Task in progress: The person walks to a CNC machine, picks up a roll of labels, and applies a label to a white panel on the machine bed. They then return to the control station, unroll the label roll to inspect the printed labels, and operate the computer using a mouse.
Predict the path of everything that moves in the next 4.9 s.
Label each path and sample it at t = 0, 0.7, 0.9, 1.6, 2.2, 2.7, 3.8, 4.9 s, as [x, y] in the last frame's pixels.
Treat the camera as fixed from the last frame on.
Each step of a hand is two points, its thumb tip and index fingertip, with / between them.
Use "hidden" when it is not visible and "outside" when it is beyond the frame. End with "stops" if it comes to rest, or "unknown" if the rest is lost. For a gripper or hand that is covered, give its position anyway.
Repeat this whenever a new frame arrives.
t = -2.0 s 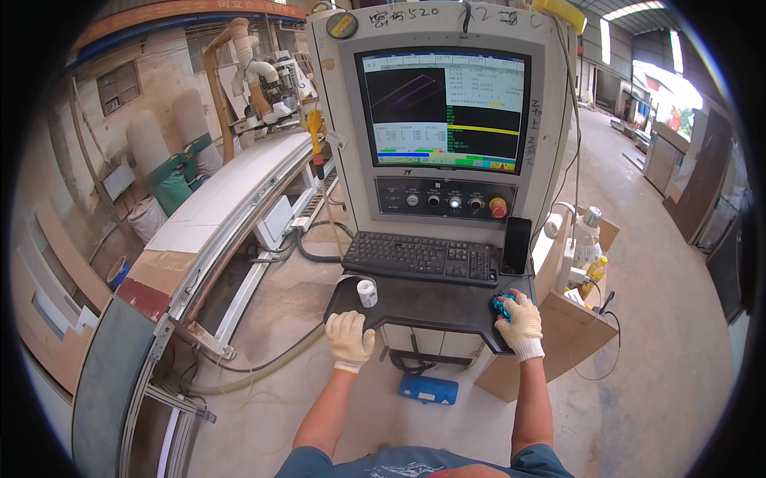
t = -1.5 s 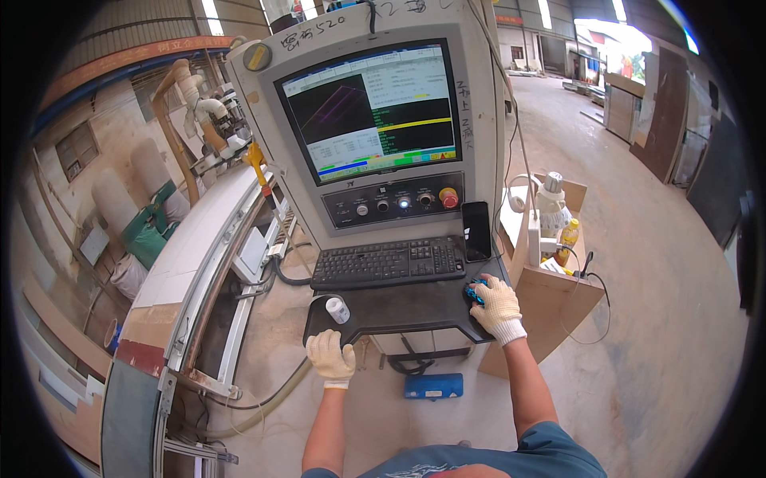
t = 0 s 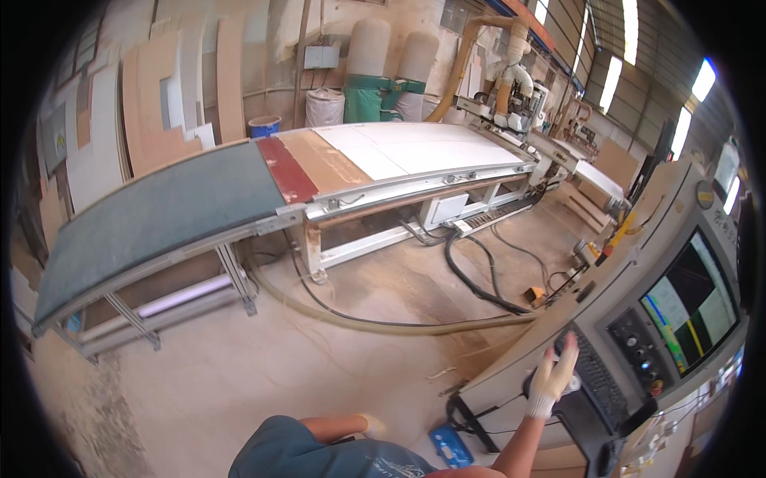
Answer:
yellow air blow gun: [619, 234] [626, 222] [548, 166] [411, 208] [440, 196] [495, 207] [532, 237] [554, 217]
left hand: [381, 442]/[378, 439] [347, 351]/[342, 353] [376, 293]/[376, 299] [400, 213]/[407, 217] [376, 193]/[369, 193] [393, 194]/[385, 192] [482, 207]/[480, 210] [512, 204]/[512, 205]
right hand: [554, 353]/[571, 338] [606, 251]/[610, 249] [546, 222]/[550, 212] [412, 233]/[414, 232] [437, 219]/[443, 221] [488, 224]/[492, 228] [525, 243]/[523, 246] [551, 225]/[550, 228]

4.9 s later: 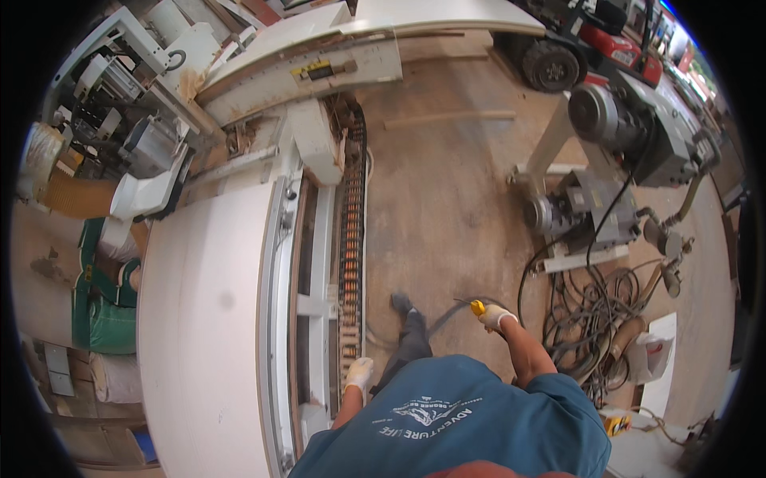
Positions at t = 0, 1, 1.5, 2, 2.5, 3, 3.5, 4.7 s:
yellow air blow gun: [479, 310] [468, 227] [465, 250] [463, 242] [468, 253] [453, 217] [414, 164] [429, 110]
left hand: [368, 362]/[371, 366] [419, 355]/[422, 359] [430, 330]/[430, 342] [451, 327]/[456, 330] [425, 359]/[422, 364] [371, 252]/[376, 260] [349, 254]/[356, 258] [376, 240]/[380, 245]
right hand: [479, 317]/[483, 321] [466, 230]/[475, 232] [473, 252]/[470, 254] [470, 245]/[470, 247] [474, 254]/[474, 255] [466, 217]/[464, 222] [423, 169]/[418, 169] [431, 118]/[432, 121]

